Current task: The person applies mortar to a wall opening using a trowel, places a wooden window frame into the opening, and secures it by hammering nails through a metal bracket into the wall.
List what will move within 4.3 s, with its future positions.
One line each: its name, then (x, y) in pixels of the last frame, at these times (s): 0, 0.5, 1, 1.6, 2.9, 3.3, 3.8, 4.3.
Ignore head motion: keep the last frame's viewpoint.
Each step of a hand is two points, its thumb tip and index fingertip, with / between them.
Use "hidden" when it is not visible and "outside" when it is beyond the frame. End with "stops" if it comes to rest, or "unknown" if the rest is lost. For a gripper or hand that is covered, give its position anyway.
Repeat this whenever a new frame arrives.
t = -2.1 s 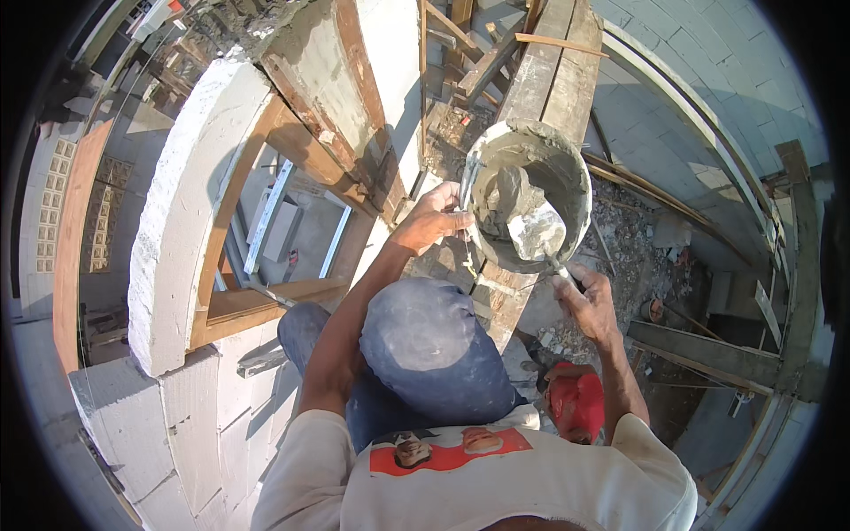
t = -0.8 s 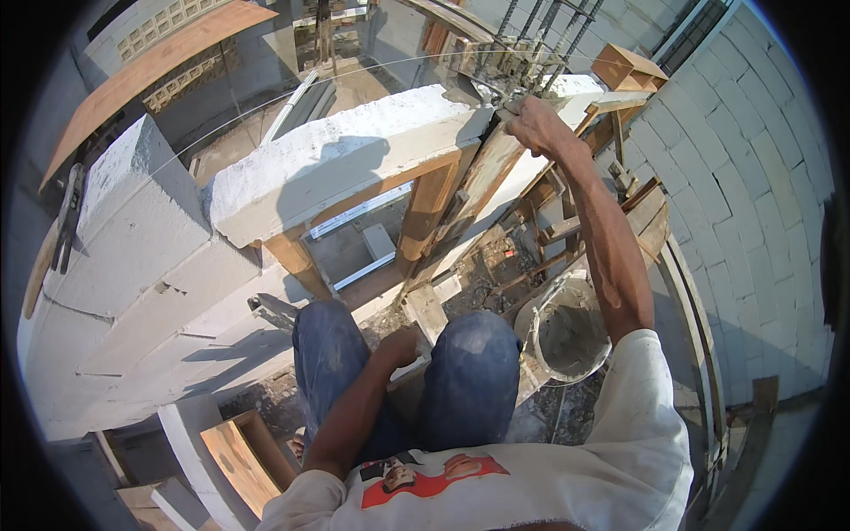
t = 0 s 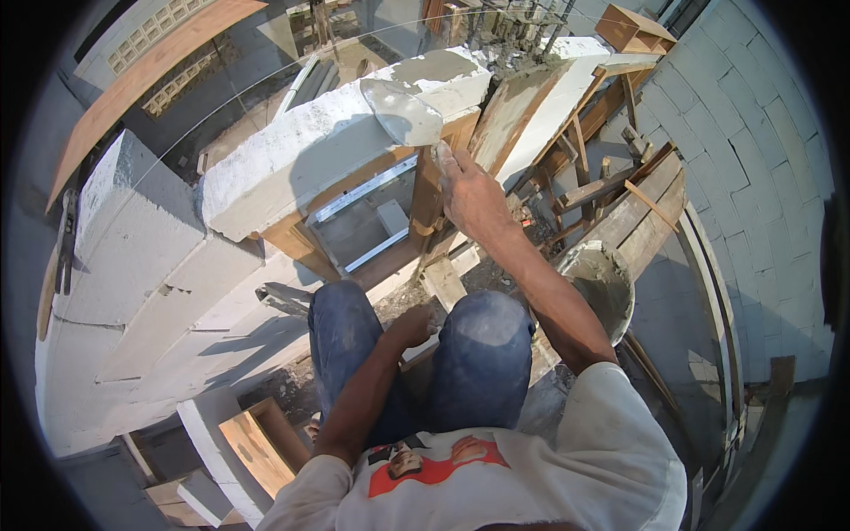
metal trowel with wooden handle: (410, 119) (619, 284) (602, 311) (569, 351) (413, 89) (416, 122) (435, 69) (460, 62)
white mortar bucket: (595, 292) (595, 292) (604, 319) (599, 336) (581, 301) stops
left hand: (432, 327)/(430, 319) (535, 297)/(531, 279) (556, 334)/(565, 311) (548, 346)/(566, 327) (443, 312)/(438, 298) (440, 322)/(435, 303) (420, 324)/(417, 306) (419, 329)/(415, 311)
right hand: (449, 186)/(447, 152) (624, 324)/(633, 312) (608, 348)/(614, 340) (578, 383)/(579, 380) (432, 147)/(429, 126) (472, 184)/(459, 145) (496, 99)/(481, 78) (499, 109)/(512, 110)

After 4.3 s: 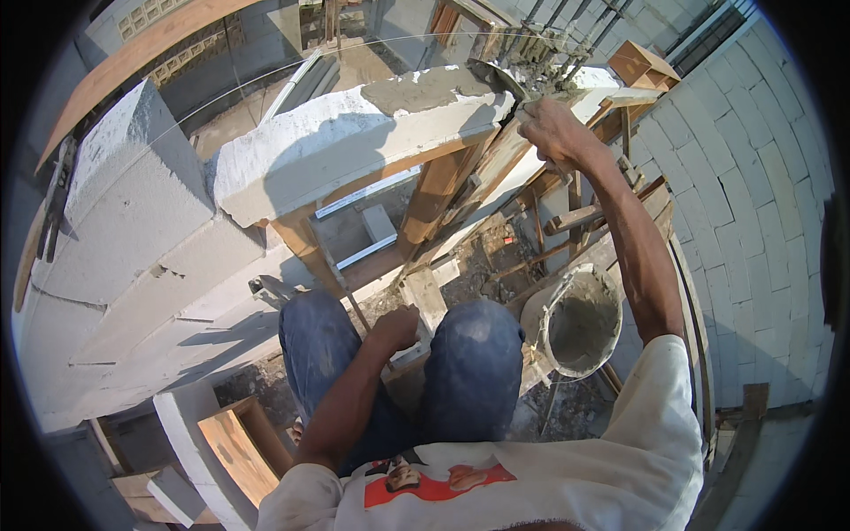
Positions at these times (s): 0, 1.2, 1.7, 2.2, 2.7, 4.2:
metal trowel with wooden handle: (502, 82) (354, 111) (428, 150) (610, 282) (596, 333) (546, 231)
white mortar bucket: (575, 323) (575, 323) (575, 323) (575, 323) (589, 339) (569, 338)
left hand: (414, 337)/(411, 319) (410, 327)/(410, 320) (419, 330)/(417, 318) (526, 311)/(521, 290) (544, 343)/(556, 320) (529, 314)/(526, 299)
right hand: (532, 133)/(543, 136) (435, 167)/(419, 129) (472, 212)/(467, 176) (609, 326)/(614, 327) (596, 362)/(598, 360) (578, 279)/(559, 275)

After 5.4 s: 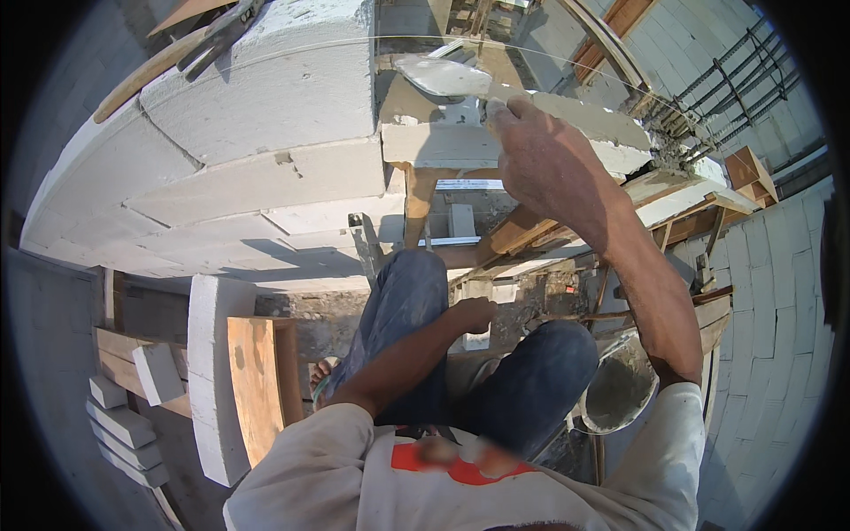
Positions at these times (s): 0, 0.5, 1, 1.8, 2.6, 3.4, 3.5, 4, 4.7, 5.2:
metal trowel with wooden handle: (452, 80) (499, 111) (521, 145) (529, 133) (639, 384) (594, 412) (580, 408) (613, 394) (607, 402) (651, 321)
white mortar bucket: (615, 385) (615, 385) (615, 385) (615, 385) (615, 385) (624, 408) (624, 405) (627, 380) (625, 383) (614, 386)
left hand: (484, 327)/(485, 315) (478, 321)/(482, 316) (475, 323)/(477, 319) (472, 325)/(476, 319) (550, 350)/(553, 337) (582, 401)/(598, 386) (581, 400)/(595, 385) (590, 380)/(597, 358) (587, 369)/(596, 357) (498, 330)/(503, 310)
right hand: (510, 144)/(502, 123) (556, 177)/(547, 153) (560, 229)/(556, 188) (552, 214)/(557, 168) (632, 418)/(638, 415) (588, 439)/(588, 440) (579, 440)/(580, 440) (616, 424)/(603, 425) (611, 436)/(597, 432) (651, 361)/(638, 350)

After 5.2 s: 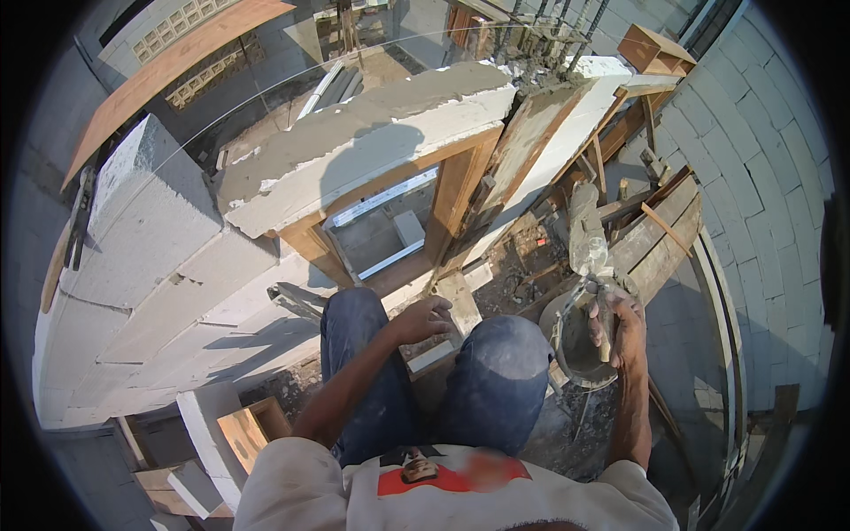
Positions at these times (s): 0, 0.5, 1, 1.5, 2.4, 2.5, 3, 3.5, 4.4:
metal trowel with wooden handle: (591, 255) (485, 107) (460, 80) (258, 162) (290, 155) (303, 145) (507, 83) (476, 126) (610, 288)
left hand: (448, 331)/(447, 309) (428, 343)/(424, 322) (424, 345)/(417, 325) (428, 343)/(421, 324) (425, 344)/(419, 326) (425, 344)/(418, 326) (425, 348)/(419, 327) (422, 350)/(415, 331) (381, 330)/(376, 328)
right hand: (611, 297)/(592, 292) (504, 170)/(507, 144) (484, 126)/(501, 126) (329, 212)/(321, 192) (370, 192)/(345, 153) (385, 183)/(360, 143) (520, 140)/(520, 118) (483, 197)/(490, 165) (608, 341)/(614, 321)

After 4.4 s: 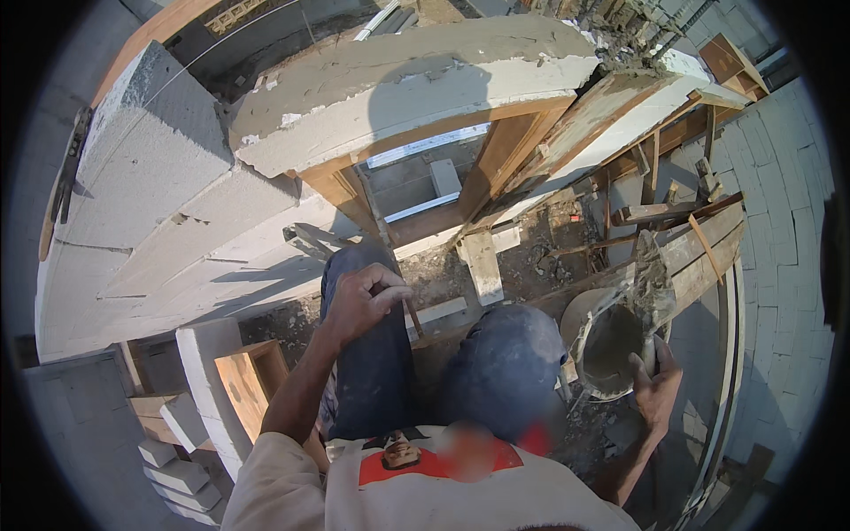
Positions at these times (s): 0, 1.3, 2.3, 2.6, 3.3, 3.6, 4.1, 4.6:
metal trowel with wooden handle: (651, 303) hidden hidden (622, 358) stops
rectangular wooden window frame: (252, 385) (268, 411) hidden hidden hidden outside outside (387, 15)
left hand: (406, 292)/(401, 289) (272, 445)/(220, 411) unknown
right hand: (635, 363)/(647, 343) (483, 289)/(463, 263) (709, 199)/(713, 116) unknown

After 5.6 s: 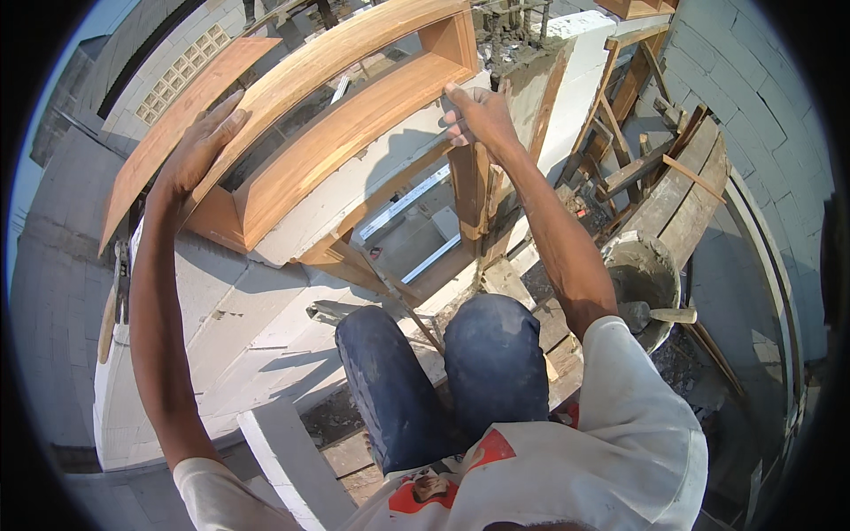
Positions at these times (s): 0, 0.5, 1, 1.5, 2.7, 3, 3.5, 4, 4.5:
rectangular wooden window frame: (339, 122) (350, 104) (361, 99) (356, 109) (345, 110) stops
claw hammer with wooden handle: (114, 299) (114, 299) (114, 299) (114, 299) (114, 299) (114, 299) (114, 299) (118, 284) (211, 301)
right hand: (449, 82)/(452, 101) (445, 72)/(449, 89) (448, 72)/(453, 84) (457, 99)/(464, 114) (525, 355)/(530, 342) (542, 299)/(530, 295) (533, 263)/(514, 264) (519, 263)/(502, 263) (349, 364)/(318, 276)

